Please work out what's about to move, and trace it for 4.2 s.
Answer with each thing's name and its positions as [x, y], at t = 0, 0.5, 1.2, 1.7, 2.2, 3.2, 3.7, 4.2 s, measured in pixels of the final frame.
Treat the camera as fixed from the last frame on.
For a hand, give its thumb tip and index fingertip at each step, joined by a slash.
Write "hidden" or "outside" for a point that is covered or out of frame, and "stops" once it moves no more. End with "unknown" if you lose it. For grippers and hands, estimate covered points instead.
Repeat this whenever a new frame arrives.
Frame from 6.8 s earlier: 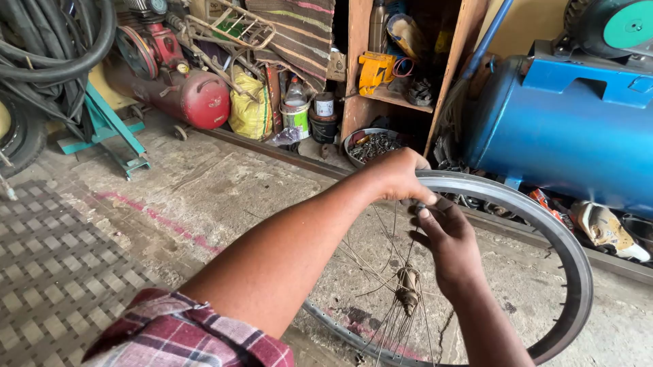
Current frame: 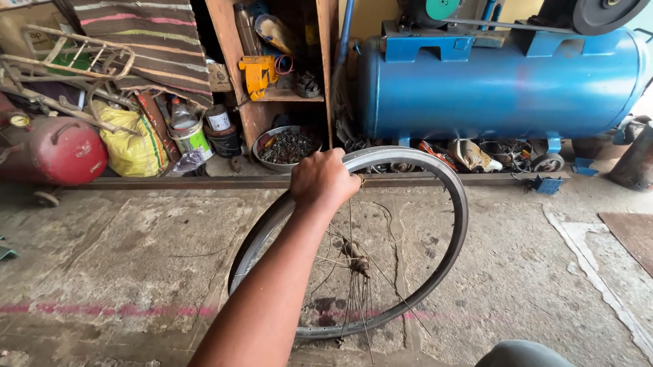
bicycle wheel with silver rim: [349, 245] [351, 243] [372, 241] [388, 232] [395, 227] [400, 223] stops
left hand: [351, 178]/[338, 174] [347, 176]/[337, 172] [356, 175]/[345, 168] [351, 170]/[358, 151] [352, 167]/[358, 142] [359, 166]/[364, 142] stops

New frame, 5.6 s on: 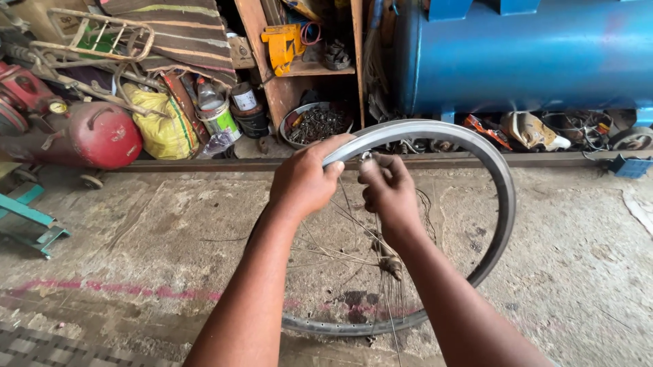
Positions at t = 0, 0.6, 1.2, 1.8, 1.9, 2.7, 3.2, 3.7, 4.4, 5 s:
right hand: [368, 163]/[368, 166] [357, 173]/[369, 159] [368, 166]/[370, 164] [355, 173]/[367, 162] [359, 171]/[363, 167] [372, 166]/[363, 163] [375, 163]/[370, 167] [369, 165]/[358, 166] [373, 161]/[368, 163] [355, 173]/[362, 162]

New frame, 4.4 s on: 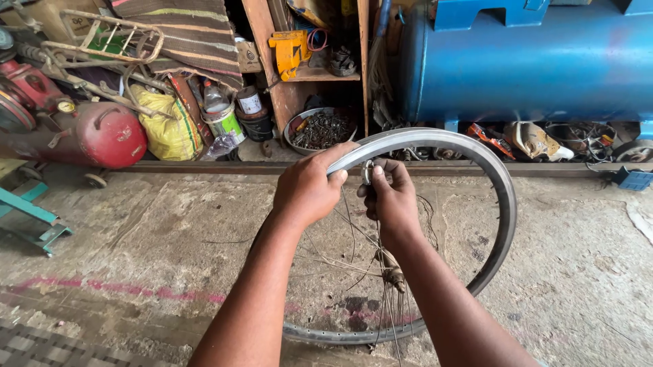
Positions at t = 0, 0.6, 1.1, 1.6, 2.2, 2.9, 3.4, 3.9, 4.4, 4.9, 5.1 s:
bicycle wheel with silver rim: [386, 241] [377, 242] [376, 245] [373, 245] [379, 244] [378, 244] [379, 243] [374, 243] [373, 243] [378, 244] [373, 240]
right hand: [377, 167]/[372, 169] [359, 178]/[366, 167] [371, 172]/[362, 180] [371, 175]/[361, 177] [360, 181]/[364, 168] [359, 181]/[363, 170] [376, 168]/[361, 184] [371, 174]/[361, 174] [354, 181]/[357, 173] [374, 170]/[367, 167] [378, 159]/[366, 174]

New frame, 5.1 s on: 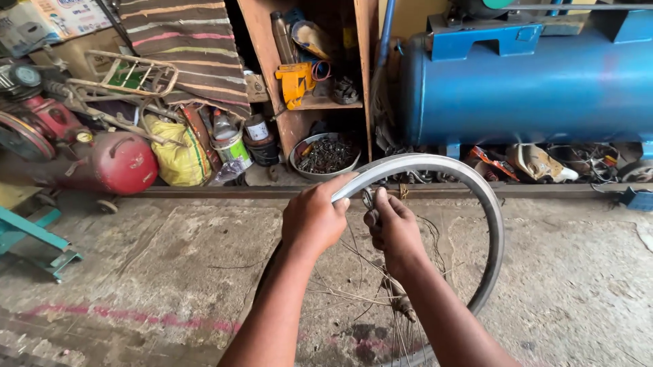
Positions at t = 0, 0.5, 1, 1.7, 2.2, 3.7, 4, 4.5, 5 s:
round metal spoke wrench: [369, 198] [373, 200] [373, 200] [369, 200] [372, 203] hidden hidden [351, 225] [354, 239]
left hand: [346, 201]/[353, 174] [347, 201]/[355, 174] [347, 203]/[353, 176] [346, 201]/[353, 174] [352, 202]/[358, 173] [313, 202]/[317, 175] [323, 202]/[324, 178] [331, 208]/[334, 177] [326, 198]/[336, 188]
right hand: [384, 189]/[373, 204] [359, 207]/[359, 205] [383, 198]/[372, 202] [368, 204]/[367, 198] [369, 205]/[369, 219] [412, 213]/[400, 214] [448, 185]/[436, 181] [350, 228]/[345, 229] [356, 231]/[338, 224]

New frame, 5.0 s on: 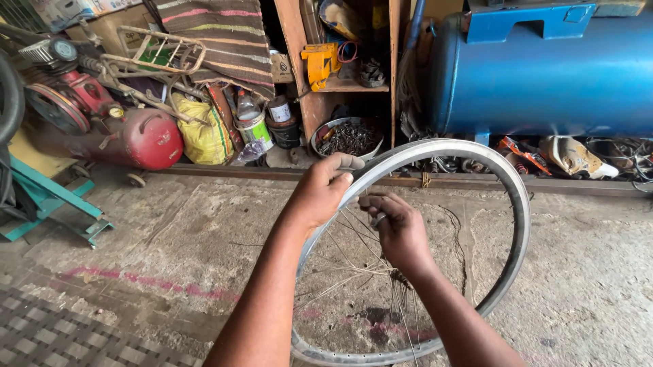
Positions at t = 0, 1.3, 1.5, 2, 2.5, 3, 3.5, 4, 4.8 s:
bicycle wheel with silver rim: [406, 257] [404, 257] [400, 258] [423, 251] [373, 260] [376, 261] [385, 265] stops
round metal spoke wrench: [377, 219] [403, 193] [404, 192] [428, 182] [412, 205] [385, 222] [389, 215] [391, 216] [396, 205]
thin metal spoke: hidden [327, 152] [294, 144] hidden hidden hidden hidden hidden hidden
left hand: [350, 176]/[362, 167] [267, 108]/[276, 105] [158, 81]/[169, 75] [331, 199]/[321, 185] [366, 187]/[358, 169] [354, 177]/[356, 162] [367, 181]/[377, 167] [375, 171]/[376, 160] [375, 172]/[380, 165]
right hand: [380, 211]/[362, 203] [412, 180]/[388, 154] [410, 180]/[388, 154] [437, 170]/[420, 141] [413, 195]/[397, 192] [389, 215]/[378, 198] [391, 206]/[386, 205] [397, 212]/[386, 211] [396, 201]/[386, 190]

